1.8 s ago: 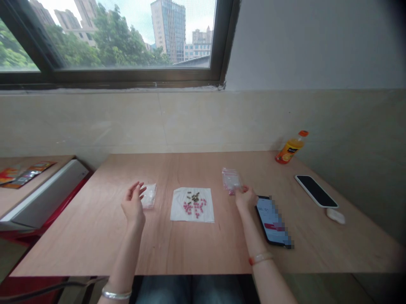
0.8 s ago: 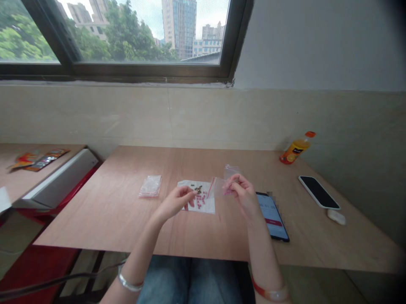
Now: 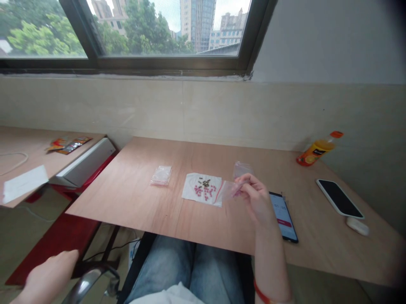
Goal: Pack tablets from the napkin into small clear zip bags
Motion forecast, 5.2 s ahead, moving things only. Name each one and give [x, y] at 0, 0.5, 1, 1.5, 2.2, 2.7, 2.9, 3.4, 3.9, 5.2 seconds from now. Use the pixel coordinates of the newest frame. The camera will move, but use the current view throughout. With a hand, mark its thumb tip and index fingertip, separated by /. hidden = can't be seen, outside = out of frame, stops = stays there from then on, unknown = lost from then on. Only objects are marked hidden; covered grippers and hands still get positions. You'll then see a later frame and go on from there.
small clear zip bag: [228, 192] [218, 193] [225, 198] [231, 190] [213, 186] [210, 181] [212, 184] [215, 186] [219, 186] [215, 177]
right hand: [238, 185]/[241, 186] [232, 186]/[234, 187] [237, 189]/[236, 182] [232, 186]/[238, 180] [215, 184]/[213, 198] [213, 186]/[213, 197] [216, 188]/[218, 200] [219, 187]/[210, 194] [220, 180]/[216, 181] [209, 179]/[216, 175]

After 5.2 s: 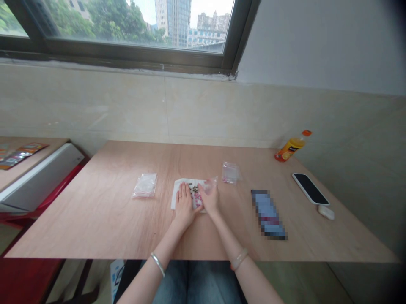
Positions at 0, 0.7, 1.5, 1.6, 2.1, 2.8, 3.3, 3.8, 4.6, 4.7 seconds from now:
small clear zip bag: [208, 186] [180, 177] [145, 181] [147, 180] [146, 186] stops
small clear zip bag: hidden hidden hidden hidden hidden hidden [205, 191] [207, 203] [208, 225] [210, 225]
left hand: [202, 204]/[188, 184] [177, 182]/[175, 183] [151, 185]/[155, 176] [151, 186]/[155, 177] [153, 186]/[154, 176] [151, 184]/[152, 179] [192, 181]/[187, 190] [205, 204]/[200, 213] [211, 232]/[209, 230] [212, 232]/[213, 236]
right hand: [200, 185]/[206, 179] [184, 188]/[188, 177] [138, 207]/[145, 192] [137, 209]/[145, 192] [160, 192]/[154, 191] unknown

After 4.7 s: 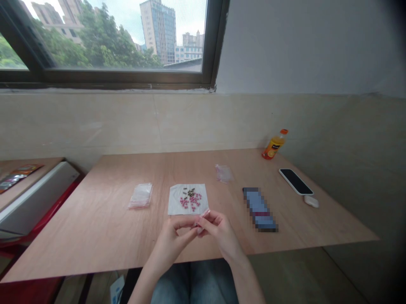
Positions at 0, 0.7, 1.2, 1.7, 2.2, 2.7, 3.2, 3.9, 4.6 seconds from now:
small clear zip bag: [200, 220] [199, 222] [200, 221] [201, 220] [196, 217] [198, 209] [206, 185] [202, 187] [160, 180]
left hand: [202, 226]/[204, 230] [197, 223]/[202, 230] [194, 223]/[196, 228] [190, 222]/[193, 226] [189, 226]/[197, 220] [187, 207]/[187, 202] [193, 209]/[182, 193] [191, 205]/[180, 190] [156, 188]/[153, 190]
right hand: [196, 216]/[197, 225] [195, 219]/[195, 229] [193, 218]/[192, 232] [196, 225]/[198, 240] [199, 213]/[186, 229] [200, 202]/[197, 201] [197, 187]/[202, 189] [196, 192]/[200, 187] [159, 189]/[164, 186]

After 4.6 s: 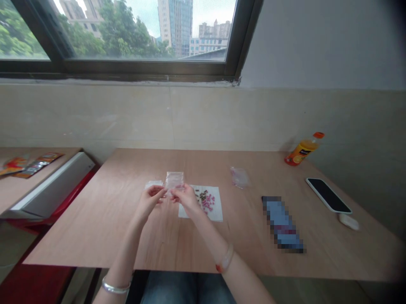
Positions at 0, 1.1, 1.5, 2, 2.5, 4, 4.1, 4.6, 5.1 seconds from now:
small clear zip bag: [174, 182] [154, 190] stops
small clear zip bag: hidden hidden [237, 172] [242, 178] [221, 209] [217, 243] [217, 246] [216, 247] [217, 244]
left hand: [168, 189]/[165, 190] [151, 198]/[152, 188] [150, 194]/[153, 192] [164, 184]/[166, 183] [217, 210]/[215, 223] [220, 247]/[213, 261] [221, 251]/[215, 265] [216, 242]/[211, 260] [219, 235]/[212, 252]
right hand: [171, 189]/[176, 187] [159, 198]/[156, 195] [233, 172]/[237, 170] [249, 173]/[248, 173] [229, 196]/[229, 196] [213, 245]/[205, 255] [215, 245]/[204, 258] [217, 239]/[207, 260] [218, 240]/[211, 256]

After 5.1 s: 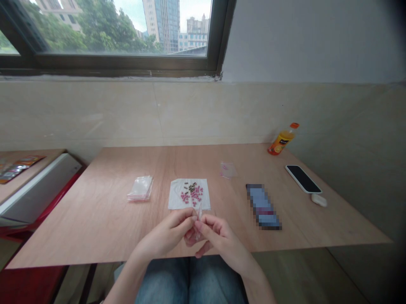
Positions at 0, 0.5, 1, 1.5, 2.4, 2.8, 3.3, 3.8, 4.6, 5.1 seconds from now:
small clear zip bag: [198, 225] [200, 215] [195, 216] [196, 222] [202, 215] [202, 213] [200, 193] [198, 189] [193, 184] [166, 185]
left hand: [199, 217]/[194, 232] [202, 210]/[197, 226] [193, 217]/[194, 228] [189, 223]/[190, 231] [192, 225]/[202, 221] [194, 221]/[204, 220] [191, 205]/[181, 188] [190, 206]/[178, 191] [183, 186]/[187, 187] [162, 192]/[160, 191]
right hand: [197, 220]/[193, 235] [200, 216]/[196, 230] [200, 222]/[195, 232] [200, 222]/[202, 234] [201, 212]/[192, 221] [201, 209]/[196, 209] [200, 191]/[199, 189] [189, 196]/[197, 193] [192, 194]/[186, 187] [169, 193]/[176, 191]

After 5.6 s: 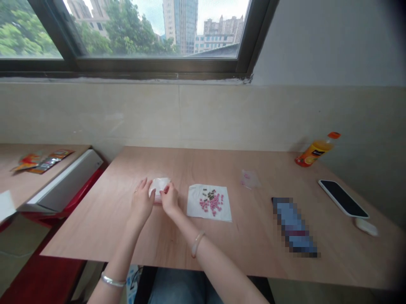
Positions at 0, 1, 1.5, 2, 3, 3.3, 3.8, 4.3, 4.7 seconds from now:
small clear zip bag: hidden hidden [251, 179] [257, 189] [219, 247] [222, 259] [231, 243] stops
left hand: [154, 189]/[154, 181] [165, 191]/[165, 182] [165, 191]/[167, 182] [167, 183]/[166, 179] [229, 260]/[226, 269] [233, 274]/[235, 281] [240, 252]/[221, 265] [241, 253]/[229, 255] [234, 235]/[226, 247]

